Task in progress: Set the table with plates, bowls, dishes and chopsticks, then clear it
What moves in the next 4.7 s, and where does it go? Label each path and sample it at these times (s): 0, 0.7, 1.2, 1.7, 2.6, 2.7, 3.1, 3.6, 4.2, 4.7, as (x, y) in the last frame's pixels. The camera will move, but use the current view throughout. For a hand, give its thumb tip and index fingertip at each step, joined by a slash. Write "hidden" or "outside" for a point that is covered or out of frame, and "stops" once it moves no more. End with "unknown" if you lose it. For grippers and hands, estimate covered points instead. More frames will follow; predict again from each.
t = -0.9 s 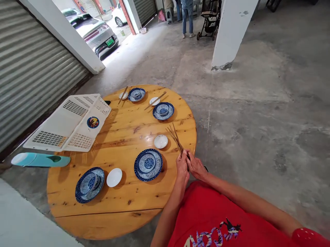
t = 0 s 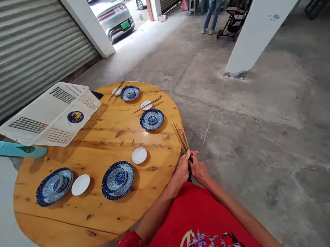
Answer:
wooden chopsticks: (183, 141) (163, 122) (142, 124) (151, 113) (162, 79) (159, 80) (145, 82) (132, 78) (126, 75) (121, 76)
wooden chopsticks: (147, 106) (147, 106) (147, 106) (144, 107) (170, 79) (164, 77) (139, 78) (113, 81) (113, 92) (113, 93)
left hand: (189, 151)/(195, 155) (168, 119)/(172, 123) (145, 120)/(152, 123) (153, 108)/(159, 111) (162, 74)/(166, 79) (158, 75)/(163, 80) (143, 77)/(148, 80) (131, 74)/(136, 77) (123, 72)/(128, 75) (119, 73)/(124, 76)
right hand: (190, 161)/(190, 155) (175, 133)/(171, 131) (164, 117)/(165, 120) (155, 104)/(155, 104) (178, 82)/(180, 86) (172, 80)/(175, 84) (148, 78)/(152, 80) (122, 78)/(125, 80) (118, 87)/(120, 89) (120, 88)/(120, 89)

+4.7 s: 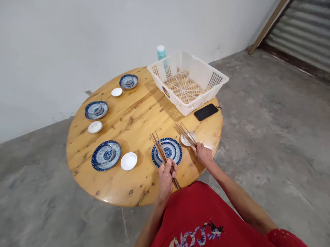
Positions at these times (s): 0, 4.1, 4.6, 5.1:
wooden chopsticks: (164, 159) (215, 153) (257, 135) (226, 118)
right hand: (192, 148)/(198, 148) (210, 140)/(210, 150) (259, 131)/(252, 133) (229, 125)/(227, 129)

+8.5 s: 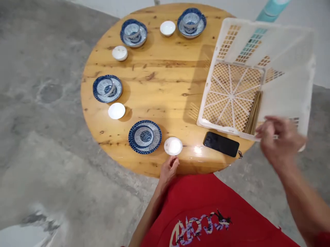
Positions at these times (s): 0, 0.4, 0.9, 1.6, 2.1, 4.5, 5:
left hand: (178, 160)/(179, 163) (168, 159)/(169, 162) (159, 161)/(161, 164) (140, 199)/(145, 199) (96, 208)/(105, 204) (48, 58)/(51, 64) unknown

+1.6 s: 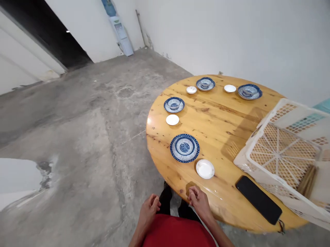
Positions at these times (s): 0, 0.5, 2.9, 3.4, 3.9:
left hand: (159, 196)/(160, 201) (124, 179)/(128, 182) (150, 79)/(148, 81) unknown
right hand: (190, 190)/(187, 194) (158, 173)/(158, 176) (157, 76)/(157, 77) (179, 67)/(178, 68) (191, 70)/(190, 72)

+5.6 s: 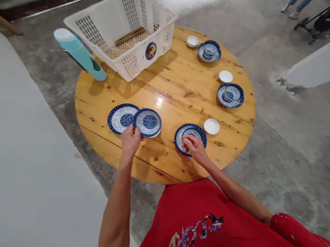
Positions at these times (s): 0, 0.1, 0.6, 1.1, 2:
blue patterned bowl: (147, 123) (170, 130) (192, 136) (191, 137) (201, 149)
blue patterned bowl: (190, 139) (190, 139) (190, 139) (190, 141) (200, 152)
left hand: (139, 127)/(141, 131) (160, 132)/(160, 138) (183, 136)/(183, 138) (184, 137)/(181, 132) (201, 149)/(198, 147)
right hand: (184, 139)/(181, 140) (193, 136)/(188, 134) (204, 137)/(202, 135) (203, 138)/(201, 131) (213, 151)/(209, 150)

